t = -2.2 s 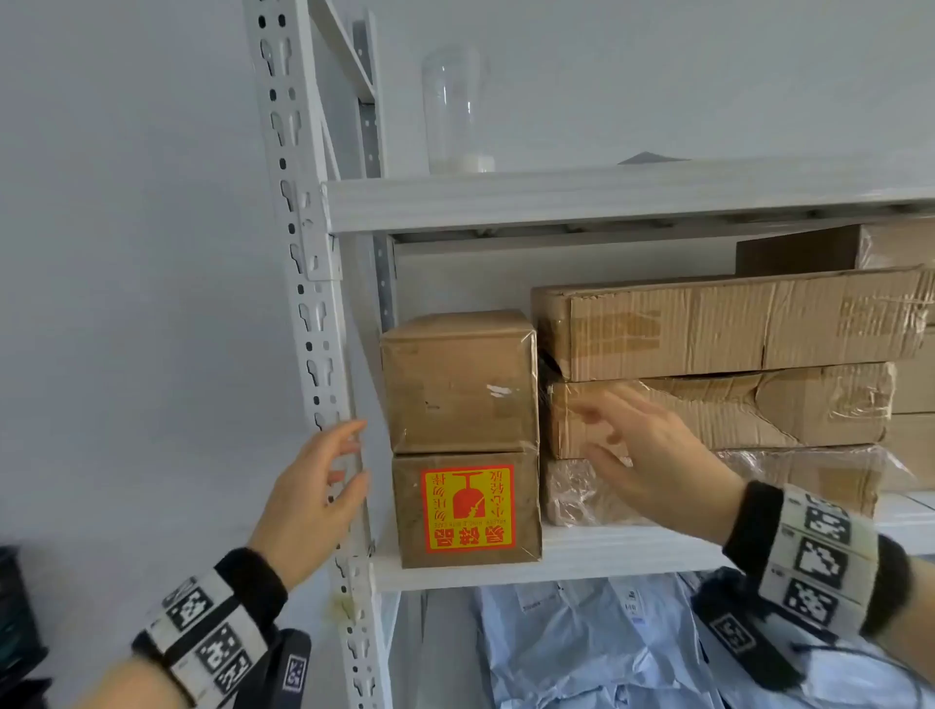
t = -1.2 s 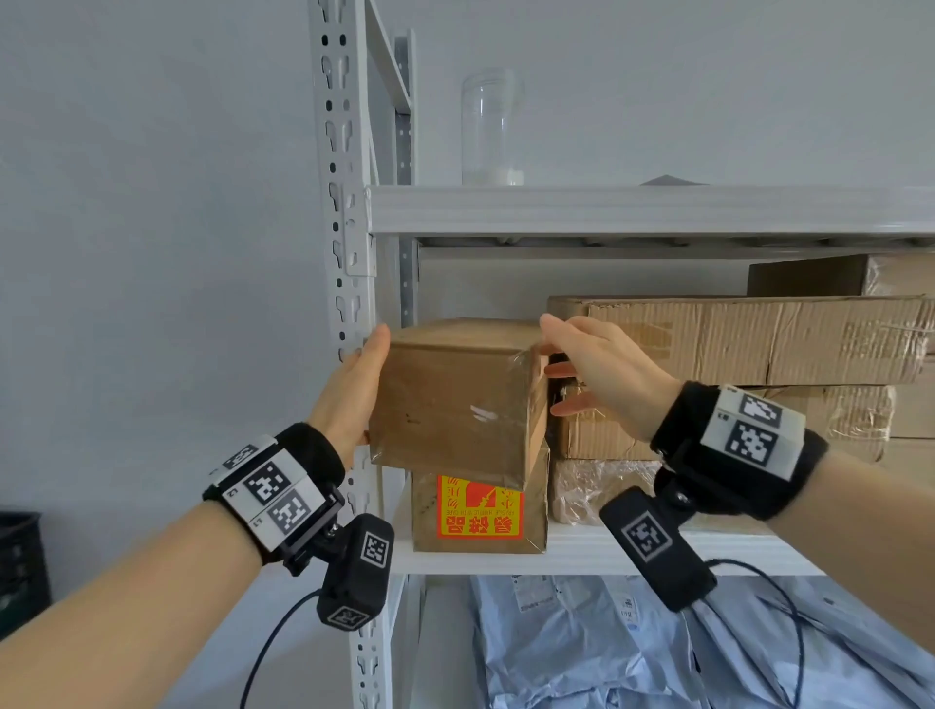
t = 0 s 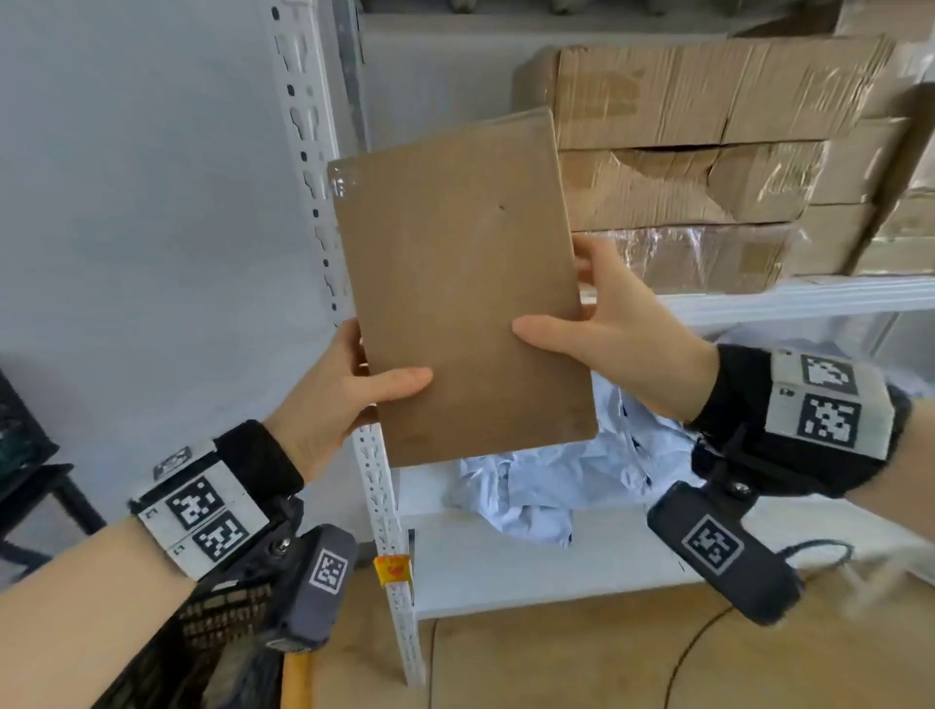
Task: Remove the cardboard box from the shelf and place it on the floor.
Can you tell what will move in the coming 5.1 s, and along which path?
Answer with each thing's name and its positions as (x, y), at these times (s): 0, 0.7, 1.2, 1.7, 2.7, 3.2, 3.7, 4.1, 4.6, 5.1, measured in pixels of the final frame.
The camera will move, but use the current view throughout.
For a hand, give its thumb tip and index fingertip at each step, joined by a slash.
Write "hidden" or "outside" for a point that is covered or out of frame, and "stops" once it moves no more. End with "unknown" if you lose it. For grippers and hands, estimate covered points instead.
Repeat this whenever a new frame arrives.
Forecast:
plain brown cardboard box: (465, 289) (578, 583) (536, 686) (489, 688) (452, 634) (453, 632) (458, 645) stops
cardboard box with yellow fragile sticker: (452, 283) (452, 283) (452, 283) (452, 283) (452, 283) (452, 283) (452, 283) (452, 283) (452, 283) (452, 257)
left hand: (429, 373)/(407, 317) (561, 632)/(543, 581) outside/(514, 698) outside/(463, 699) (445, 662)/(433, 671) (447, 667)/(436, 677) (464, 679)/(454, 669) (438, 536)/(434, 511) (398, 322)/(396, 274) (426, 222)/(405, 202)
right hand: (516, 319)/(552, 242) (607, 595)/(619, 546) (557, 697)/(565, 662) (504, 699)/(514, 670) (468, 639)/(479, 623) (473, 646)/(478, 624) (500, 663)/(484, 646) (487, 542)/(455, 518) (493, 320)/(461, 278) (512, 228)/(523, 218)

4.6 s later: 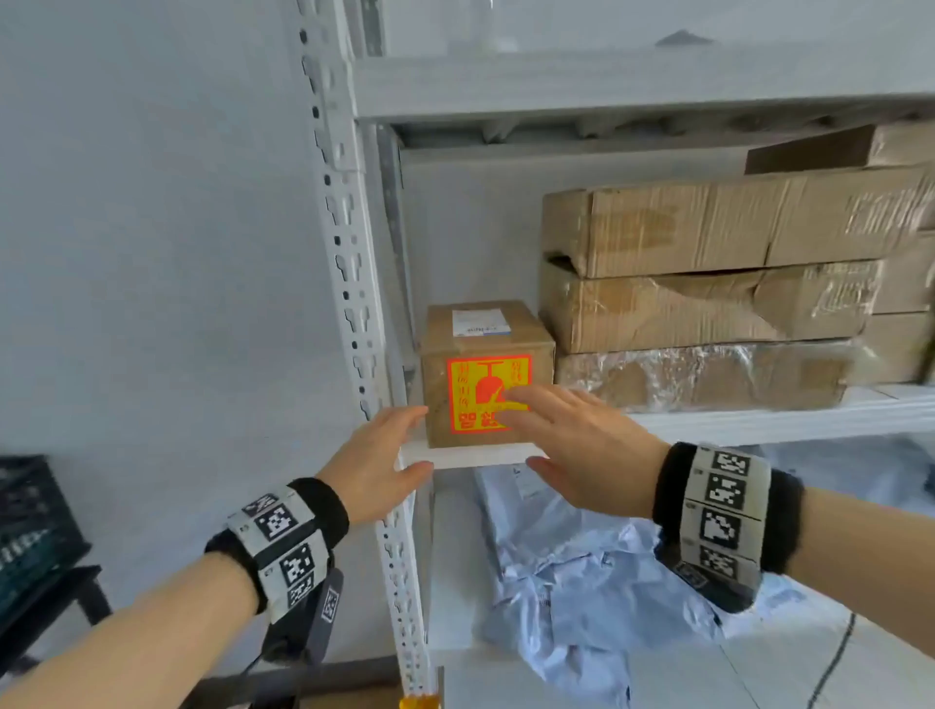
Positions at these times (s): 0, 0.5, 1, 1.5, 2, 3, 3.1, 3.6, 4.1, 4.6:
cardboard box with yellow fragile sticker: (486, 373) (483, 374) (467, 386) (472, 380) (479, 410) outside outside outside outside outside
left hand: (432, 460)/(431, 406) (462, 356)/(441, 331) (425, 335)/(398, 345) (437, 424)/(422, 387) (456, 485)/(438, 425) outside outside outside outside outside
right hand: (534, 463)/(499, 417) (550, 357)/(560, 342) (524, 359)/(532, 338) (506, 321)/(532, 275) (507, 356)/(531, 313) outside outside outside outside outside

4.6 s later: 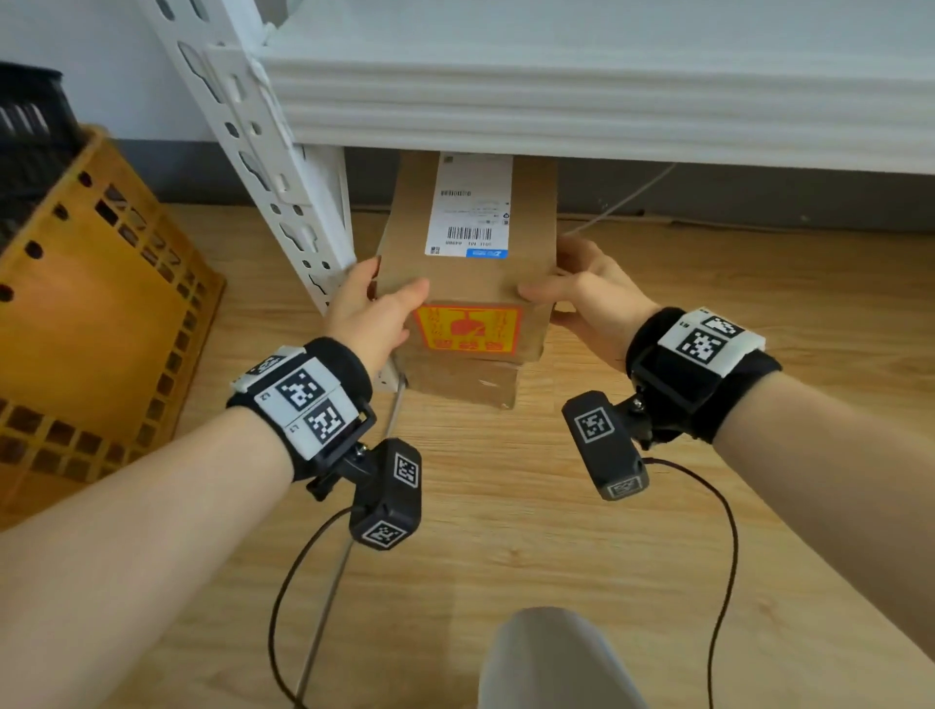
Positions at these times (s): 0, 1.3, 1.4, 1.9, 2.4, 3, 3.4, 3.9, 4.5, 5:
left hand: (427, 284)/(385, 257) (416, 316)/(396, 306) (431, 284)/(422, 270) unknown
right hand: (516, 296)/(538, 246) (547, 297)/(565, 248) (608, 274)/(598, 213) unknown

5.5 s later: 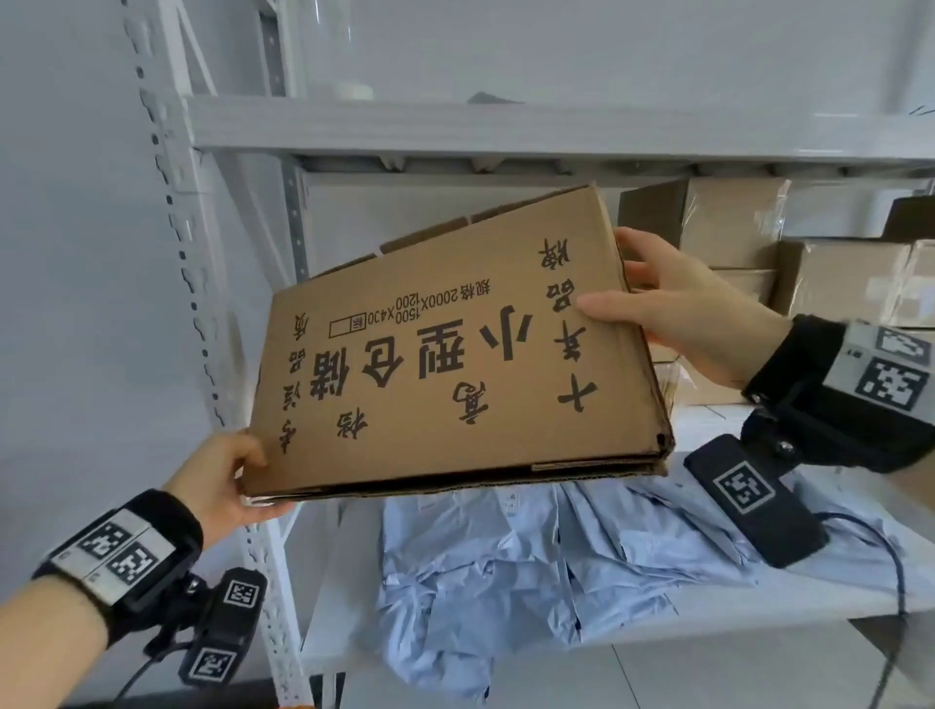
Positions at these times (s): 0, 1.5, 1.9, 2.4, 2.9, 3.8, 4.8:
flat printed cardboard box: (460, 351) outside outside outside outside outside outside
left hand: (267, 473)/(287, 441) outside outside outside outside outside outside/(494, 697)
right hand: (575, 304)/(594, 237) outside outside outside outside outside outside/(536, 697)

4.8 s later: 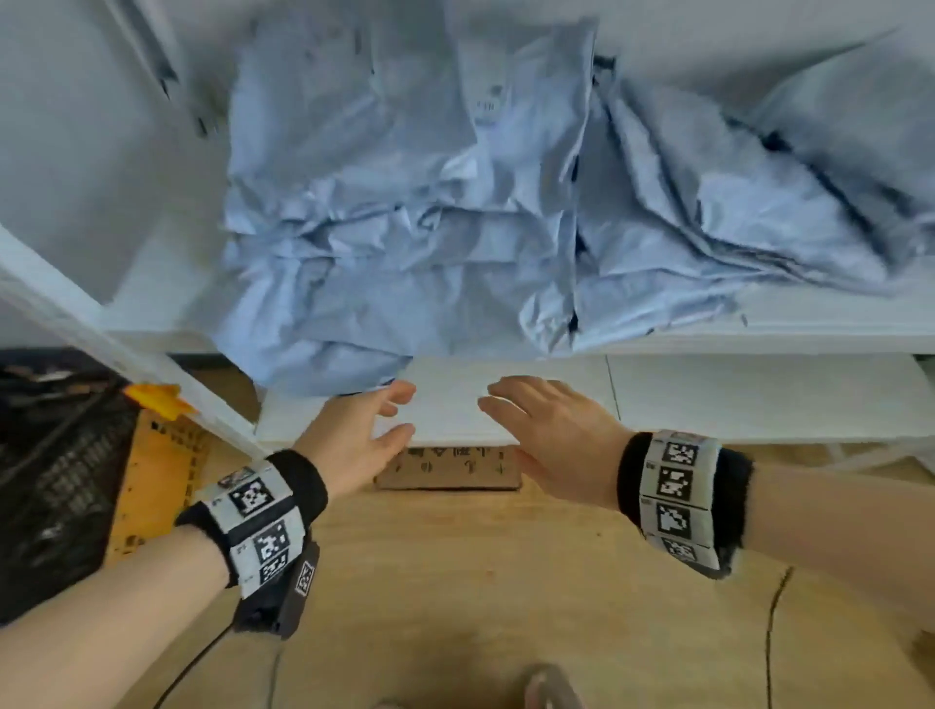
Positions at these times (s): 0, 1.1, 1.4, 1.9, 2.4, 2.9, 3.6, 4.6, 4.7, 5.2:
flat printed cardboard box with white label: hidden hidden hidden hidden hidden hidden hidden (533, 524) (544, 533) (521, 566)

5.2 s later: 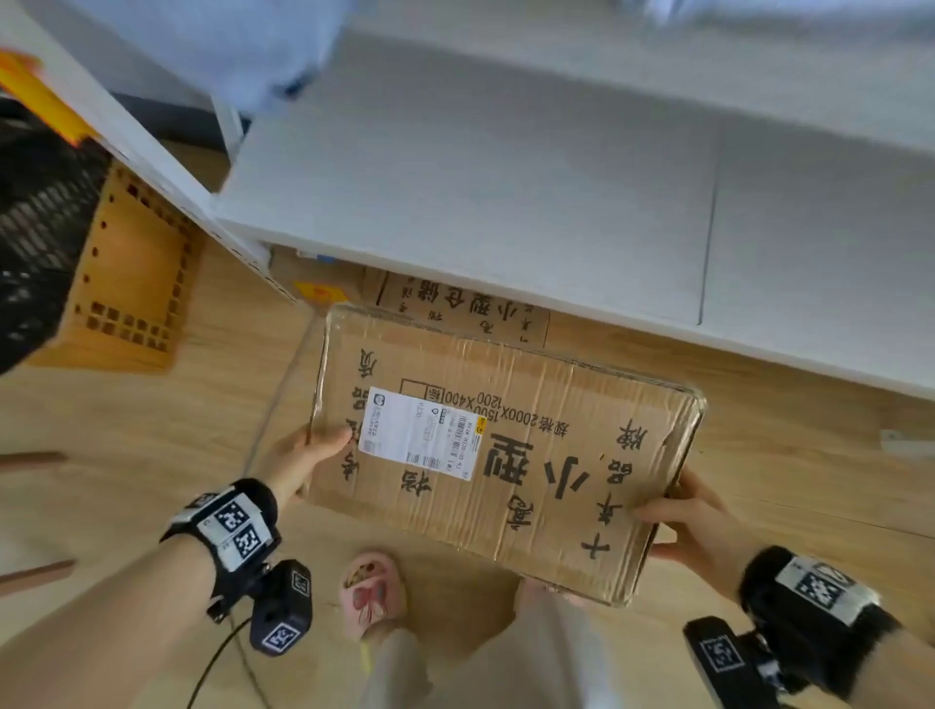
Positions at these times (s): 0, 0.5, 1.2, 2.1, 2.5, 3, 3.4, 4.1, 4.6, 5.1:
flat printed cardboard box with white label: (500, 453) (465, 382) (471, 345) (473, 313) (461, 316) (462, 309) (455, 319) (455, 319) hidden hidden
left hand: (357, 423)/(344, 424) (381, 378)/(375, 369) (390, 346)/(368, 325) (393, 305)/(377, 303) (385, 311)/(364, 307) (387, 312)/(373, 311) (408, 360)/(402, 343) unknown
right hand: (636, 525)/(631, 458) (550, 406)/(556, 381) (544, 369)/(544, 358) (548, 325)/(562, 314) (528, 339)/(553, 318) (532, 342)/(552, 329) (522, 377)/(528, 353) unknown

